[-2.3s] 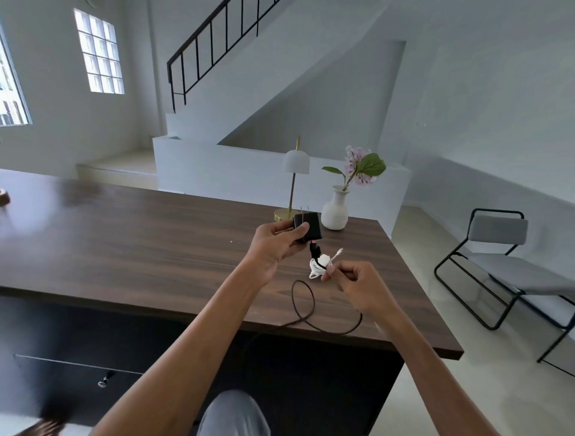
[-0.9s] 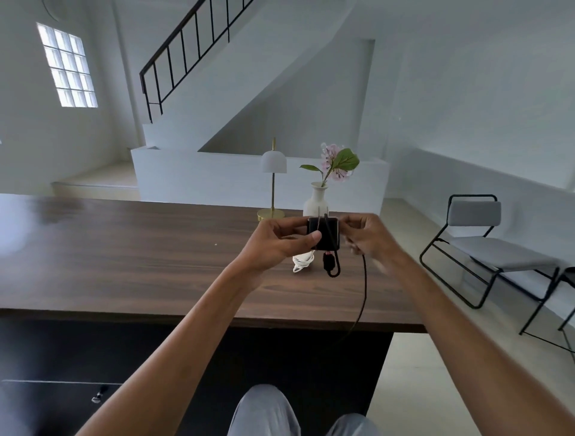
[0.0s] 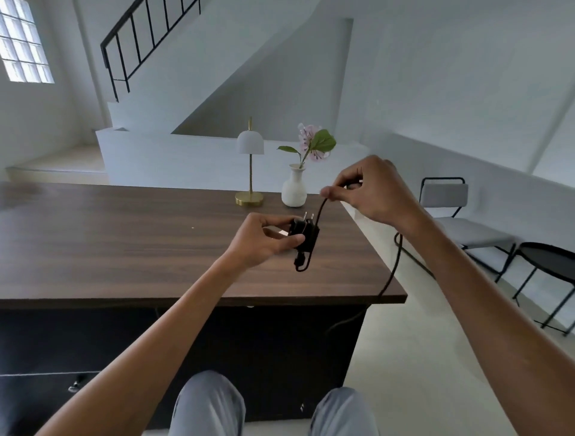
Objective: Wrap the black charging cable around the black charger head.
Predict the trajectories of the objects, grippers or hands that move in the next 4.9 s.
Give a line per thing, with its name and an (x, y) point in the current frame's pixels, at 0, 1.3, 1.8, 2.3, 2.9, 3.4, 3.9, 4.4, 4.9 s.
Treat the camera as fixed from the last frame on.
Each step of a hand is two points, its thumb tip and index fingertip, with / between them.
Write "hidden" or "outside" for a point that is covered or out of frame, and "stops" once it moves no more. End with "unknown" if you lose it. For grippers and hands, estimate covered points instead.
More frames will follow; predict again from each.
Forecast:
black charger with black cable: (305, 236) (261, 222) (287, 240) (276, 217) (275, 234) (285, 231) (263, 219) (285, 247) (276, 226)
left hand: (303, 240)/(303, 221) (260, 224)/(255, 209) (280, 239)/(282, 222) (265, 219)/(267, 206) (273, 240)/(271, 219) (273, 233)/(277, 213) (260, 220)/(255, 209) (280, 250)/(279, 228) (267, 230)/(271, 218)
right hand: (317, 190)/(330, 197) (275, 244)/(272, 256) (284, 189)/(296, 193) (286, 238)/(278, 247) (291, 206)/(299, 214) (286, 204)/(289, 223) (276, 260)/(273, 276) (291, 192)/(304, 202) (292, 235)/(284, 244)

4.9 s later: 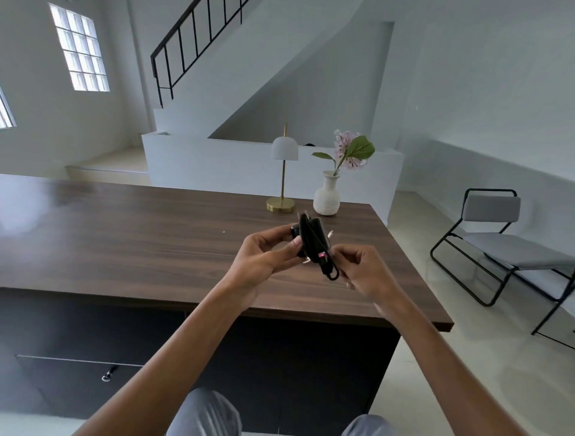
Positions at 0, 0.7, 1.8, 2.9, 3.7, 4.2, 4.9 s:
black charger with black cable: (312, 239) (297, 257) (304, 267) stops
left hand: (302, 243)/(307, 230) (291, 256)/(288, 257) (299, 261)/(297, 261) (301, 265)/(307, 252) (302, 264)/(302, 250) (307, 267)/(309, 252) (305, 265)/(306, 249)
right hand: (327, 249)/(318, 259) (321, 276)/(308, 277) (320, 258)/(319, 256) (314, 266)/(311, 257) (313, 267)/(316, 256) (314, 267)/(319, 264) (312, 267)/(315, 262)

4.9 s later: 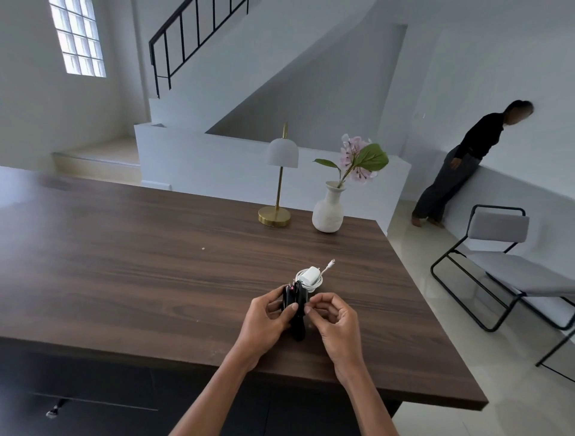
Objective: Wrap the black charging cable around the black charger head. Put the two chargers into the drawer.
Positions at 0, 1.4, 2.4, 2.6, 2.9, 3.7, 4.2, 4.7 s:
black charger with black cable: (296, 306) (271, 270) (228, 281) (233, 273) (237, 261) (203, 266) (154, 271) (154, 271)
white charger with coiled cable: (310, 278) (305, 275) (288, 298) (284, 289) (280, 268) (249, 258) (197, 268) (197, 268)
left hand: (297, 307)/(300, 287) (263, 267)/(258, 255) (226, 286)/(214, 265) (231, 277)/(220, 257) (235, 263)/(226, 244) (202, 265)/(194, 246) (142, 274)/(133, 248) (75, 332)/(86, 305)
right hand: (306, 310)/(310, 304) (298, 276)/(312, 265) (281, 307)/(292, 280) (279, 296)/(290, 270) (276, 276)/(285, 254) (245, 270)/(256, 247) (189, 281)/(213, 249) (139, 334)/(180, 318)

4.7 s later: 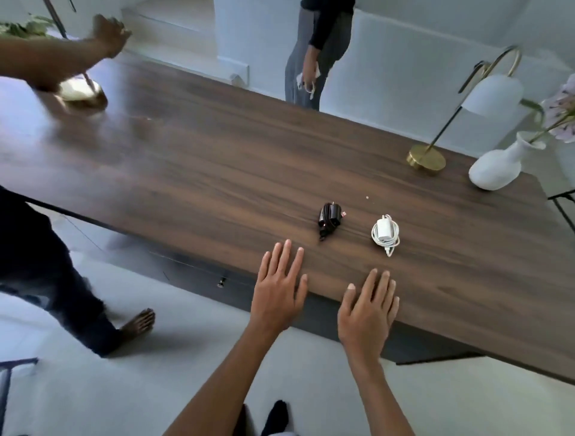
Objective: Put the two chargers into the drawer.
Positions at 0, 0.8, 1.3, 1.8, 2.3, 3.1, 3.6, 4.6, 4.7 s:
black charger with black cable: (330, 218) (330, 218) (330, 218) (330, 218) (330, 218) (330, 218) (330, 218) (195, 298) (190, 316)
white charger with coiled cable: (385, 233) (385, 233) (385, 233) (385, 233) (385, 233) (385, 233) (385, 233) (252, 325) (244, 340)
dark drawer with metal knob: (222, 283) (222, 283) (229, 287) (218, 292) (205, 307) stops
left hand: (304, 277)/(298, 250) (233, 319)/(229, 306) (222, 288)/(225, 277) (214, 300)/(217, 293) (219, 352)/(225, 319) (272, 321)/(269, 280) (344, 230)/(329, 191) (210, 303)/(197, 281) (202, 321)/(197, 300)
right hand: (354, 288)/(377, 277) (260, 327)/(275, 311) (268, 314)/(282, 306) (257, 315)/(271, 300) (256, 345)/(265, 350) (325, 334)/(344, 297) (358, 233)/(379, 206) (234, 345)/(232, 334) (231, 351)/(228, 346)

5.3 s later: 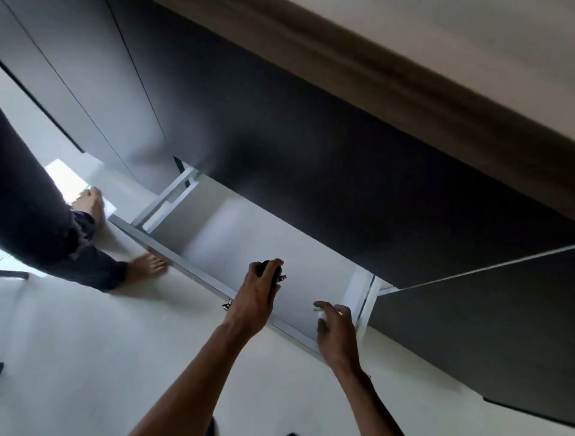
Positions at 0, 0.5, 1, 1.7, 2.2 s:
black charger with black cable: (271, 272) (285, 288) (297, 298) (297, 298) hidden
dark drawer with metal knob: (252, 261) (252, 261) (252, 261) (257, 265) (283, 234)
left hand: (278, 287)/(281, 263) (288, 296)/(290, 275) (269, 297)/(263, 270) (237, 265)/(229, 286) (289, 215)/(305, 232)
right hand: (319, 322)/(313, 306) (330, 322)/(329, 311) (326, 338)/(333, 319) (370, 339)/(344, 346) (420, 285)/(378, 274)

